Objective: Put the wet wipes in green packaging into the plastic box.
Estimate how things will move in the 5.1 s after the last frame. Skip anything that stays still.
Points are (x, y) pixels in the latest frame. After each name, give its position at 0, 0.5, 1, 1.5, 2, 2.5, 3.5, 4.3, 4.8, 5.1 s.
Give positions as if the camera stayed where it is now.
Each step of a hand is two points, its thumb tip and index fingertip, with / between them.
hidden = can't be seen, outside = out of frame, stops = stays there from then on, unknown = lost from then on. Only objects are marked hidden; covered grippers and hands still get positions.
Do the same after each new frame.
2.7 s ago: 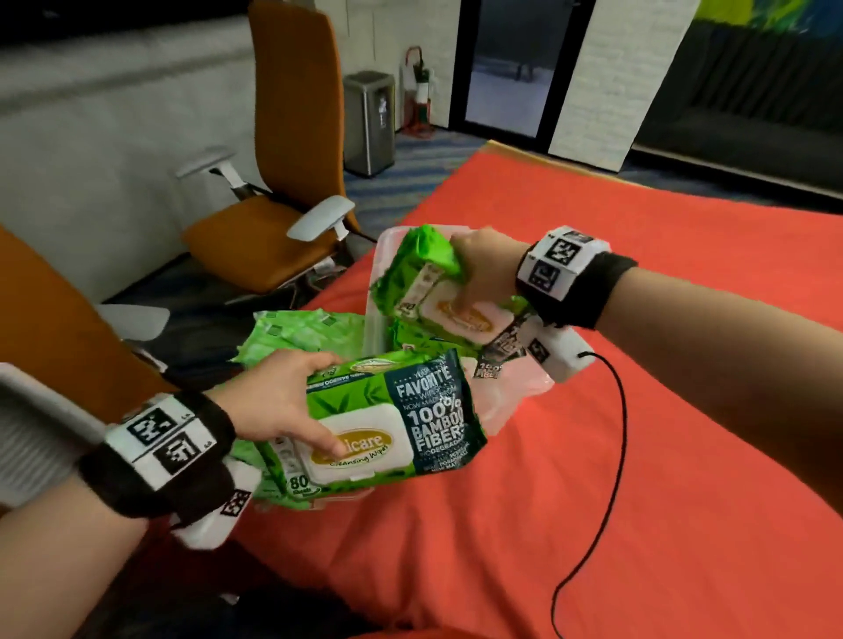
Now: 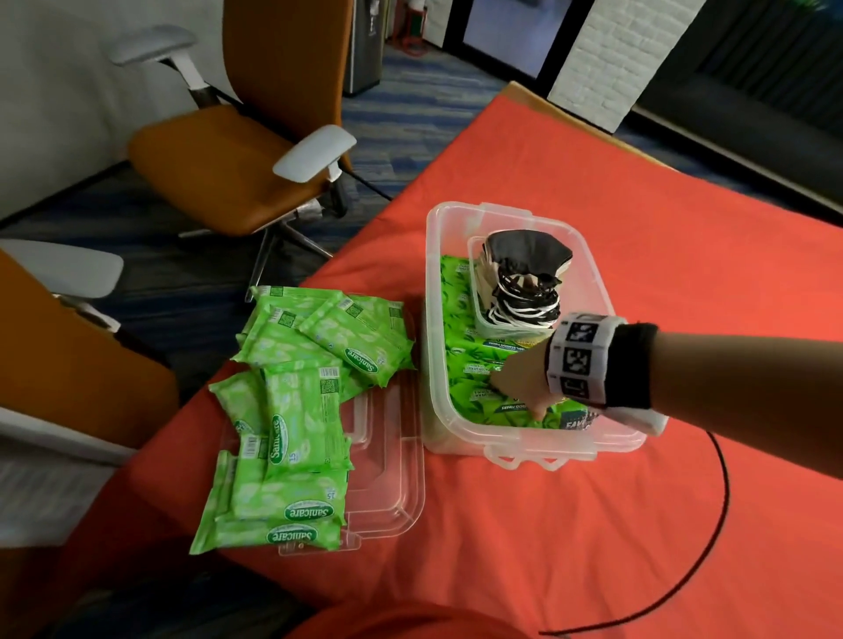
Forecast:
stack of small green wipes packs: (303, 415) (303, 415) (303, 415) (297, 427) (317, 425) (252, 396) (214, 338) (158, 385) (184, 386) (154, 400)

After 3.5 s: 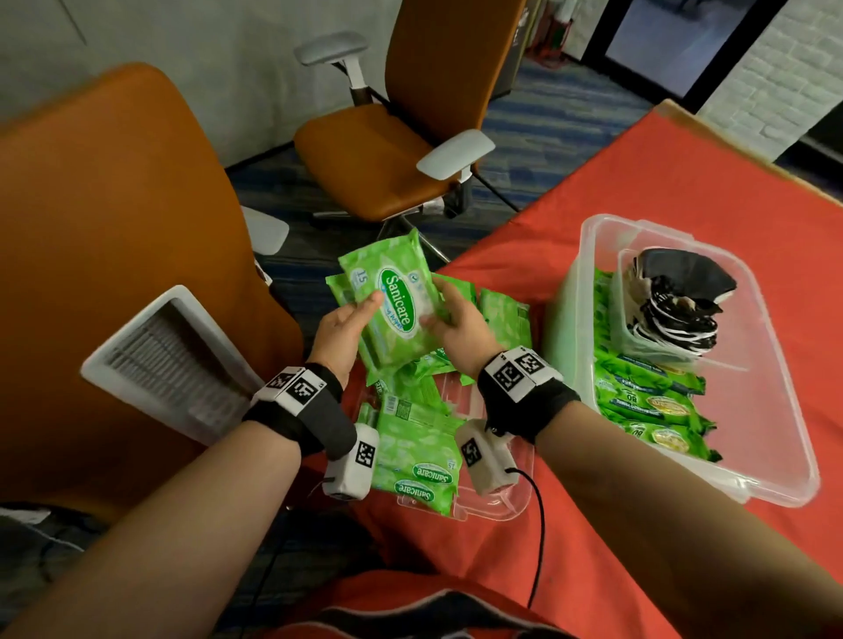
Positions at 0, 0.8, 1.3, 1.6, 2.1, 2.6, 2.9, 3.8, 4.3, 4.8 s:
stack of small green wipes packs: (393, 300) (340, 331) (365, 335) (336, 342) (346, 335) (464, 305) (638, 345) (746, 561) (765, 578) (764, 570)
left hand: (391, 287)/(388, 303) (342, 330)/(347, 303) (373, 324)/(363, 310) (337, 330)/(281, 292) (344, 319)/(334, 284) (478, 312)/(412, 245) (691, 382)/(554, 263) (744, 607)/(760, 510) (732, 599)/(751, 532) (733, 593)/(747, 525)
right hand: (419, 318)/(424, 283) (433, 304)/(445, 282) (424, 313)/(406, 303) (400, 370)/(428, 320) (463, 312)/(475, 285) (512, 326)/(505, 271) (657, 426)/(661, 320) (798, 609)/(799, 550) outside/(826, 593) (816, 610)/outside

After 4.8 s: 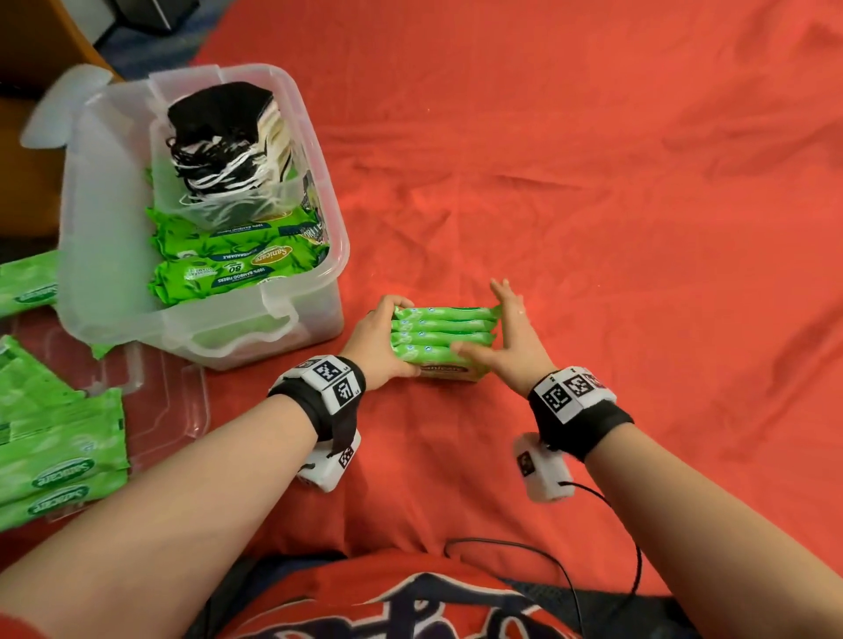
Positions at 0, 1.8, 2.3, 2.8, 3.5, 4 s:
stack of small green wipes packs: (444, 337) hidden (272, 222) (281, 223) (291, 228) (275, 236)

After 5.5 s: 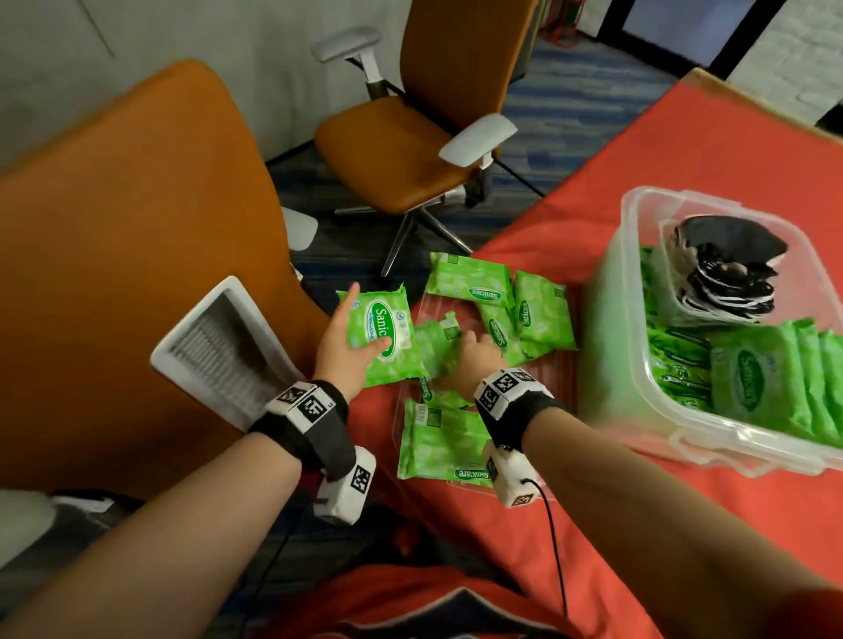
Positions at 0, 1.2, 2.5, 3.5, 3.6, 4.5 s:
stack of small green wipes packs: (382, 336) (378, 303) (411, 312) (453, 309) (472, 315) outside
left hand: (388, 339)/(359, 283) (373, 297)/(322, 254) (408, 310)/(342, 269) (433, 291)/(407, 257) (460, 302)/(425, 252) outside
right hand: (430, 383)/(467, 341) (465, 314)/(466, 256) (510, 310)/(558, 295) (455, 313)/(457, 253) (470, 326)/(496, 245) outside

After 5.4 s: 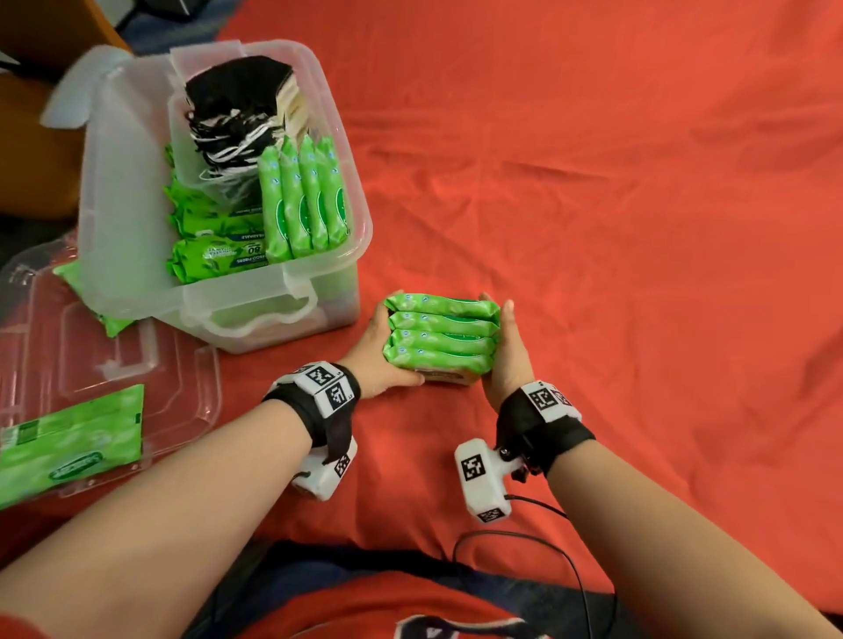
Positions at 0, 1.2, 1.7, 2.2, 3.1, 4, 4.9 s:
stack of small green wipes packs: (443, 336) hidden hidden hidden (261, 226) (285, 220) (285, 220)
small green wipes pack: (69, 445) (69, 445) (69, 445) (69, 445) (69, 445) (68, 472) outside
small green wipes pack: (90, 296) (90, 296) (90, 296) (90, 296) (90, 296) (90, 296) (93, 278)

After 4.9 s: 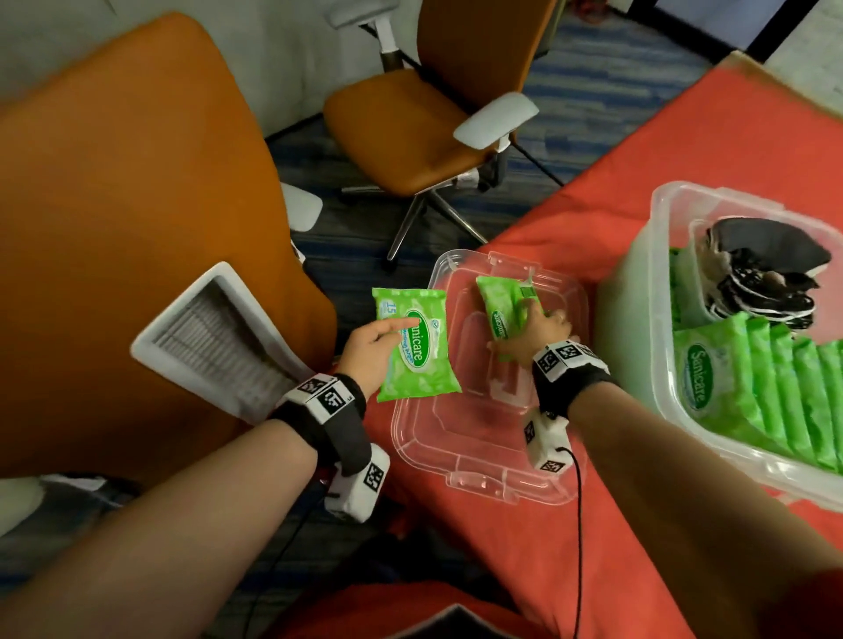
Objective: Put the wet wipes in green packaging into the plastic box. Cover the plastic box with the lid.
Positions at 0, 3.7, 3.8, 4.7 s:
small green wipes pack: (415, 343) (720, 361) stops
small green wipes pack: (507, 307) (692, 344) stops
clear plastic lid: (487, 375) hidden hidden outside

